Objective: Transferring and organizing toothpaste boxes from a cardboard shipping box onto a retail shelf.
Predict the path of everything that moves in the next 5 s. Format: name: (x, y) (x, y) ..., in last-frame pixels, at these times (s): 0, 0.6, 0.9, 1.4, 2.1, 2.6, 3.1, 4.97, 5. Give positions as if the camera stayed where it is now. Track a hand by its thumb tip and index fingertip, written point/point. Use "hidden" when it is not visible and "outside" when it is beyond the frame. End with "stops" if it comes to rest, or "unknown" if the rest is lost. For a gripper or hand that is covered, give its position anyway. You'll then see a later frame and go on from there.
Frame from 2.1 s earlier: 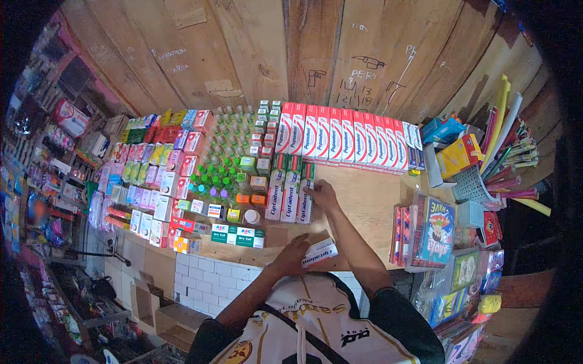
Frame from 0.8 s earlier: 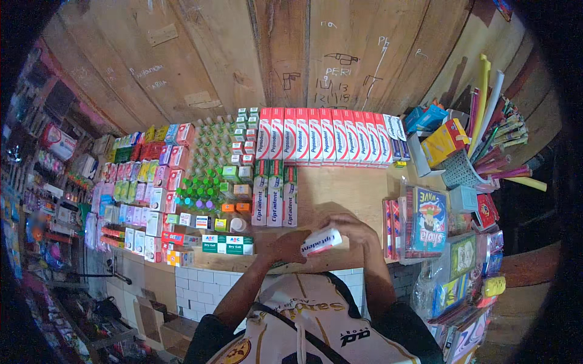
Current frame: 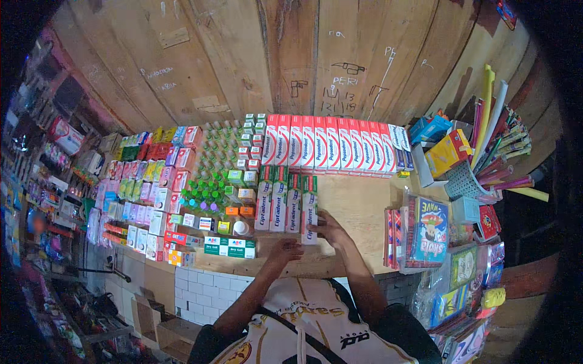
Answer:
white and green Ciptadent toothpaste box: (310, 209) (295, 200) stops
left hand: (299, 250)/(298, 244) (287, 241)/(290, 227) (286, 241)/(291, 228) (285, 239)/(289, 226) (289, 251)/(295, 247) (294, 265)/(300, 264) (278, 313)/(281, 313) outside outside
right hand: (309, 227)/(311, 213) (292, 213)/(297, 202) (291, 212)/(295, 201) (291, 211)/(294, 201) (304, 234)/(309, 221) (314, 269)/(314, 263) (284, 317)/(288, 312) (287, 355)/(295, 355) (286, 356)/(294, 356)

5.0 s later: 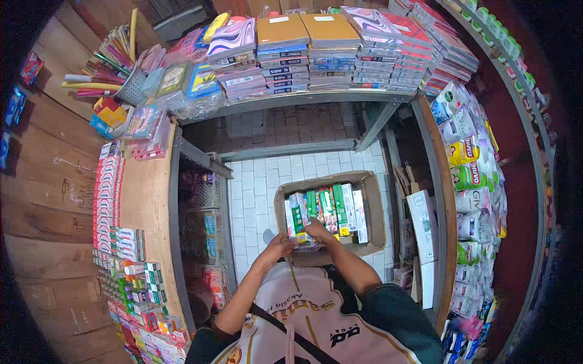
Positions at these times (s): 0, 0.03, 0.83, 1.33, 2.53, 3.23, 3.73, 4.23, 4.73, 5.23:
white and green Ciptadent toothpaste box: (297, 218) (296, 218) (263, 232) (249, 238) (262, 237) (209, 260) (160, 269) (144, 250) (135, 235) (131, 235)
white and green Ciptadent toothpaste box: hidden hidden hidden (295, 222) (305, 225) (248, 243) (199, 244) (170, 224) (152, 216) (138, 202)
left hand: (293, 239)/(293, 237) (292, 239)/(292, 237) (274, 239)/(273, 225) (256, 247)/(256, 226) (269, 237)/(269, 226) (230, 251)/(228, 237) (182, 260)/(182, 247) (163, 242)/(160, 233) (152, 231)/(150, 230) (151, 230)/(146, 235)
right hand: (300, 230)/(307, 220) (300, 231)/(307, 221) (298, 217)/(302, 209) (293, 226)/(305, 220) (307, 234)/(303, 225) (244, 250)/(244, 238) (193, 246)/(196, 235) (164, 221)/(166, 218) (149, 216)/(148, 214) (136, 201)/(134, 191)

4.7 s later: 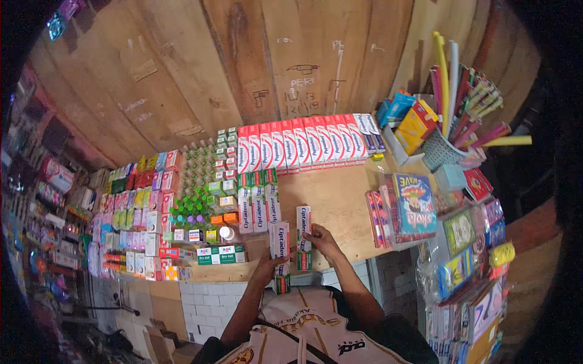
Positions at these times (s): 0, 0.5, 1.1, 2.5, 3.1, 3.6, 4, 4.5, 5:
white and green Ciptadent toothpaste box: (280, 255) (279, 252) (296, 237) (307, 259) (298, 256) stops
white and green Ciptadent toothpaste box: (303, 238) (317, 222) (335, 223) (310, 199) (294, 204) (288, 203) (286, 203) (290, 202) (293, 201)
left hand: (288, 258)/(287, 244) (288, 259)/(279, 240) (304, 245)/(306, 221) (312, 268)/(315, 248) (302, 251)/(301, 241) (295, 243)/(290, 234) (293, 241)/(289, 231) (281, 235)/(290, 227) (276, 234)/(287, 229)
right hand: (304, 236)/(304, 227) (321, 223)/(331, 209) (355, 230)/(367, 224) (312, 214)/(313, 208) (297, 218)/(298, 211) (291, 216)/(295, 204) (291, 217)/(292, 205) (288, 200)/(291, 185) (292, 201)/(295, 188)

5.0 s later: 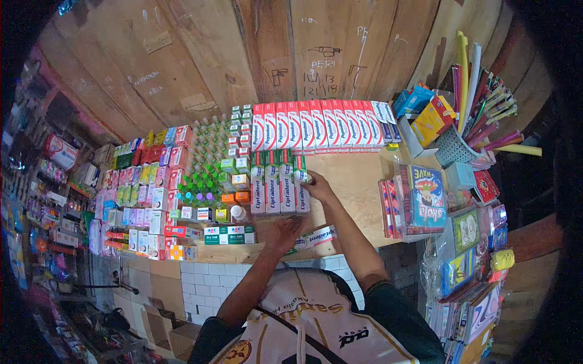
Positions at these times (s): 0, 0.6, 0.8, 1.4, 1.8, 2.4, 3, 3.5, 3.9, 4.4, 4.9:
white and green Ciptadent toothpaste box: (308, 240) (307, 242) (320, 247) (315, 195) (298, 183) stops
left hand: (284, 217)/(295, 212) (290, 255)/(281, 245) (298, 251)/(286, 235) (313, 230)/(308, 221) (297, 221)/(302, 213) (294, 218)/(298, 209) (294, 219)/(301, 212) (294, 219)/(304, 214) (312, 258)/(322, 259) (315, 322)/(318, 326) (294, 362)/(293, 363)
right hand: (300, 184)/(303, 171) (333, 233)/(333, 230) (344, 254)/(341, 245) (317, 219)/(319, 189) (300, 203)/(298, 183) (298, 199)/(298, 179) (298, 197)/(298, 175) (301, 197)/(303, 179) (325, 260)/(328, 251) (305, 335)/(310, 330) outside

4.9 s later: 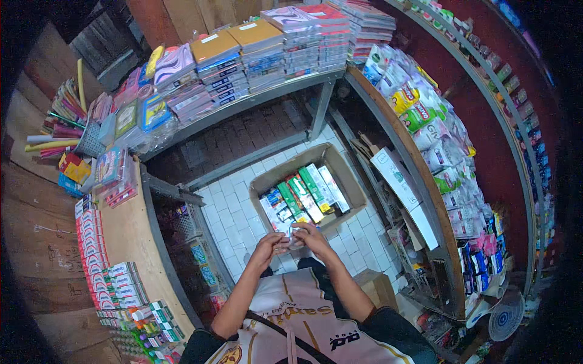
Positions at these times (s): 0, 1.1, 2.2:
white and green Ciptadent toothpaste box: (271, 216) (271, 222) (290, 214)
left hand: (277, 234)/(284, 233) (254, 228)/(259, 226) (290, 212)/(287, 211)
right hand: (295, 231)/(292, 226) (271, 232)/(277, 230) (332, 205)/(337, 192)

